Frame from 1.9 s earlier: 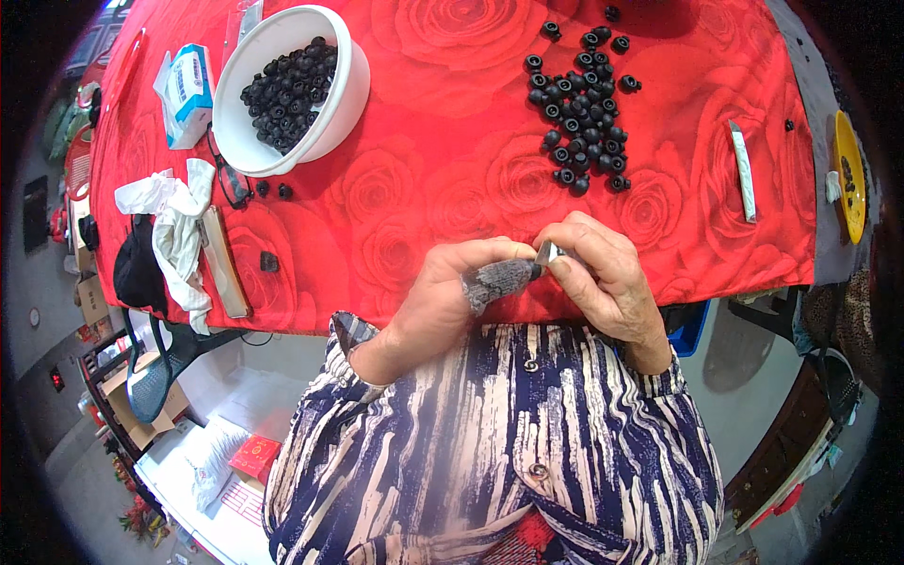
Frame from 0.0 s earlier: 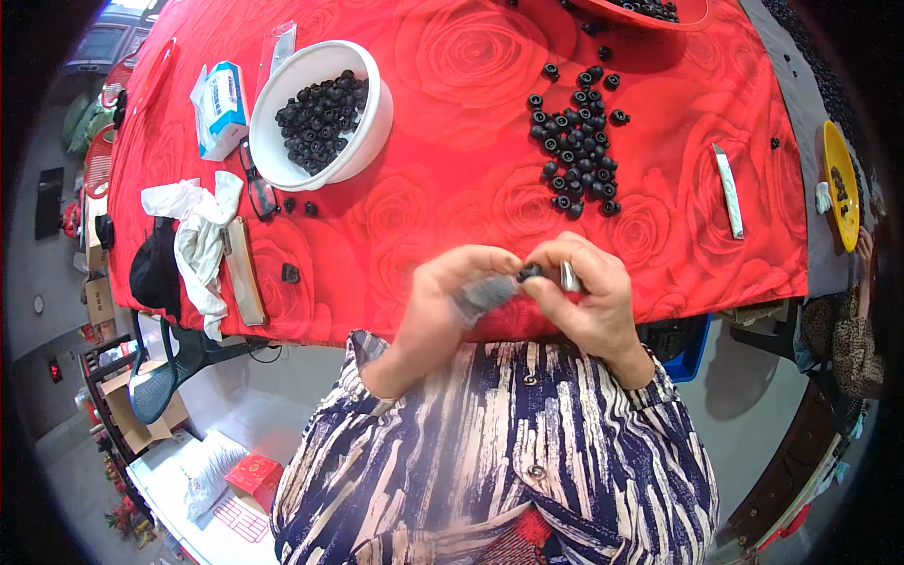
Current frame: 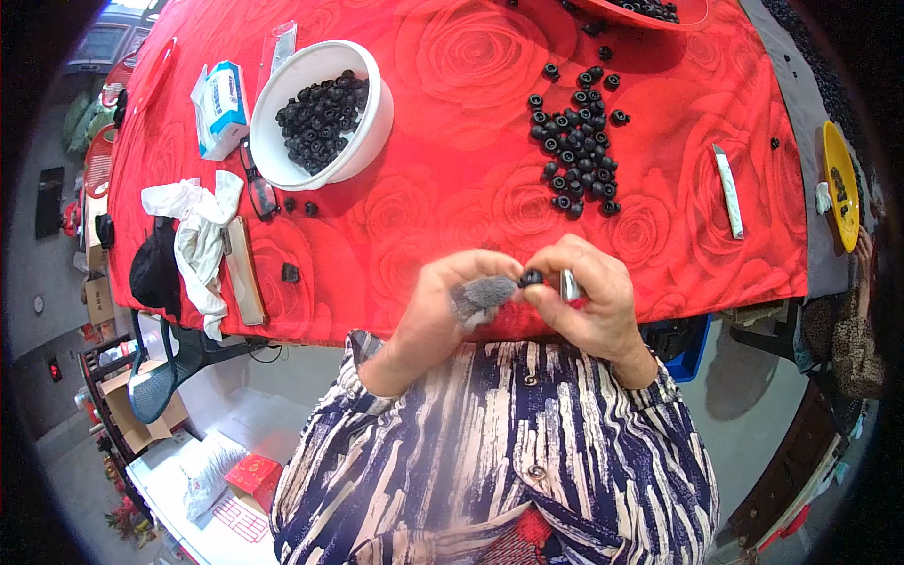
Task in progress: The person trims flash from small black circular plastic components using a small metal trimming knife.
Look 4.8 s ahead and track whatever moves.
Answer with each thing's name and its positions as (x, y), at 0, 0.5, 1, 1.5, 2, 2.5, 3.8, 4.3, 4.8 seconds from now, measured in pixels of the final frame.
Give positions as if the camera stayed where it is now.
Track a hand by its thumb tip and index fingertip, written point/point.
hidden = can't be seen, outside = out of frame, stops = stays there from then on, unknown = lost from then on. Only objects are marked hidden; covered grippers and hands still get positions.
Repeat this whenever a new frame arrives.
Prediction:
small metal trimming knife: (569, 284) (564, 341) (547, 271) (545, 270) (547, 273) (546, 273) (545, 270) (563, 305) (590, 311)
left hand: (508, 281)/(512, 267) (510, 294)/(528, 280) (511, 293)/(530, 273) (510, 288)/(533, 271) (513, 289)/(535, 276) (515, 290)/(535, 277) (514, 283)/(534, 272) (523, 283)/(539, 289) (288, 170)/(296, 133)
right hand: (526, 293)/(534, 264) (534, 315)/(538, 288) (548, 282)/(543, 263) (548, 283)/(541, 263) (549, 285)/(542, 267) (549, 286)/(541, 271) (547, 286)/(543, 266) (526, 295)/(532, 263) (553, 272)/(565, 266)

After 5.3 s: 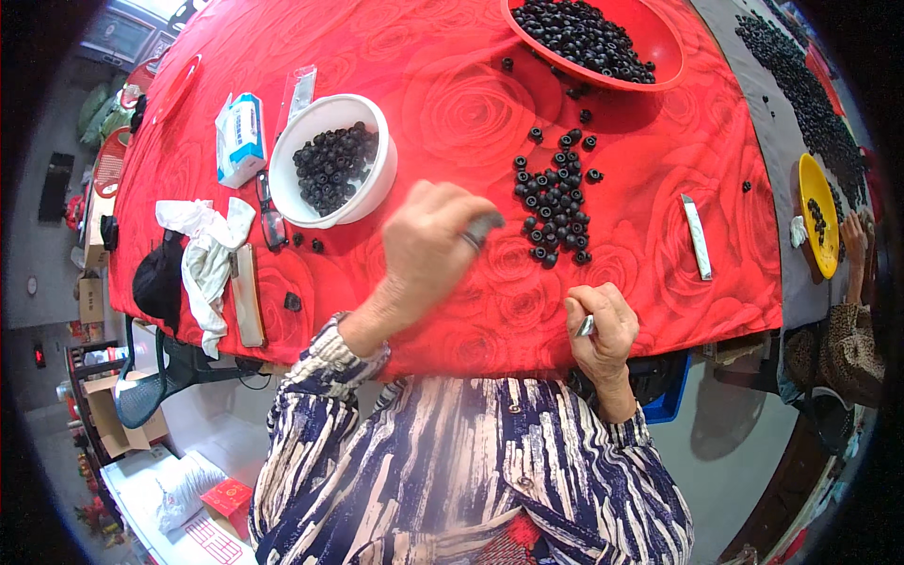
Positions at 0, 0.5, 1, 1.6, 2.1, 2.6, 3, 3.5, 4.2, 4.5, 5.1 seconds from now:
small metal trimming knife: (586, 325) (581, 321) (542, 295) (528, 292) (520, 298) (529, 294) (515, 295) (517, 306) (518, 297) (517, 299) (535, 311)
small black plastic ring: (538, 253) (540, 256) (514, 304) (510, 299) (505, 306) (495, 301) (500, 307) (503, 316) (504, 307) (503, 308) (492, 299)
left hand: (486, 224)/(486, 217) (528, 270)/(532, 251) (507, 323)/(515, 299) (502, 314)/(515, 293) (495, 314)/(512, 302) (487, 315)/(505, 297) (486, 318)/(505, 301) (486, 316)/(506, 306) (493, 318)/(511, 302) (491, 318)/(509, 302) (479, 306)/(496, 290)
right hand: (569, 300)/(576, 292) (561, 304)/(572, 289) (540, 308)/(540, 290) (527, 304)/(528, 287) (522, 313)/(518, 298) (529, 306)/(529, 289) (521, 306)/(517, 290) (521, 328)/(519, 314) (523, 308)/(519, 292) (519, 311)/(517, 296) (525, 332)/(527, 309)

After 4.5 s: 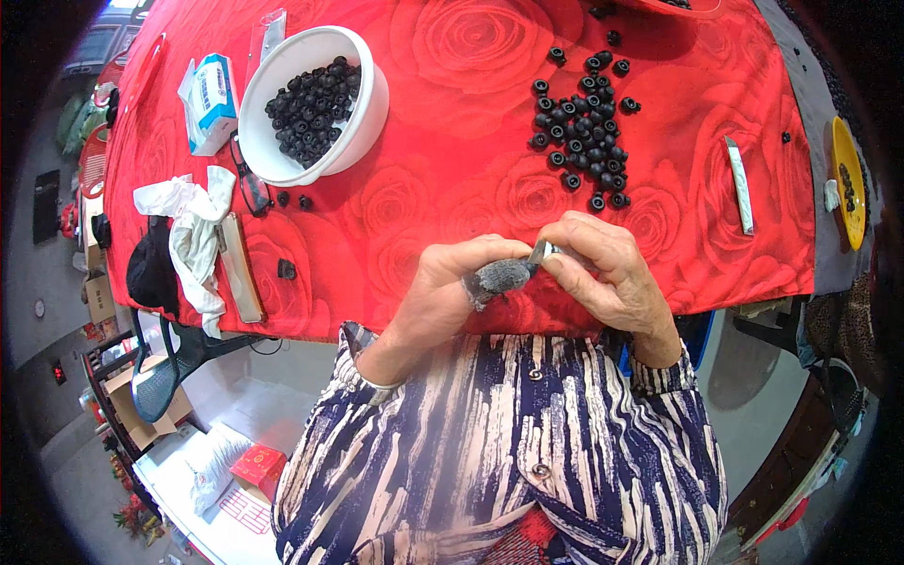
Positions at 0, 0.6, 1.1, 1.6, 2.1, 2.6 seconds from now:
small metal trimming knife: (544, 251) (567, 267) (566, 319) (598, 217) (590, 207) (587, 256)
small black plastic ring: (596, 202) (596, 202) (596, 202) (596, 202) (570, 227) (539, 255)
left hand: (514, 275)/(534, 255) (499, 260)/(518, 241) (516, 306)/(534, 290) (264, 141)/(257, 109) (492, 234)/(492, 207) (528, 261)/(534, 233)
right hand: (546, 265)/(544, 248) (555, 292)/(557, 265) (523, 294)/(534, 276) (597, 218)/(606, 196) (594, 211)/(604, 191) (544, 257)/(543, 243)

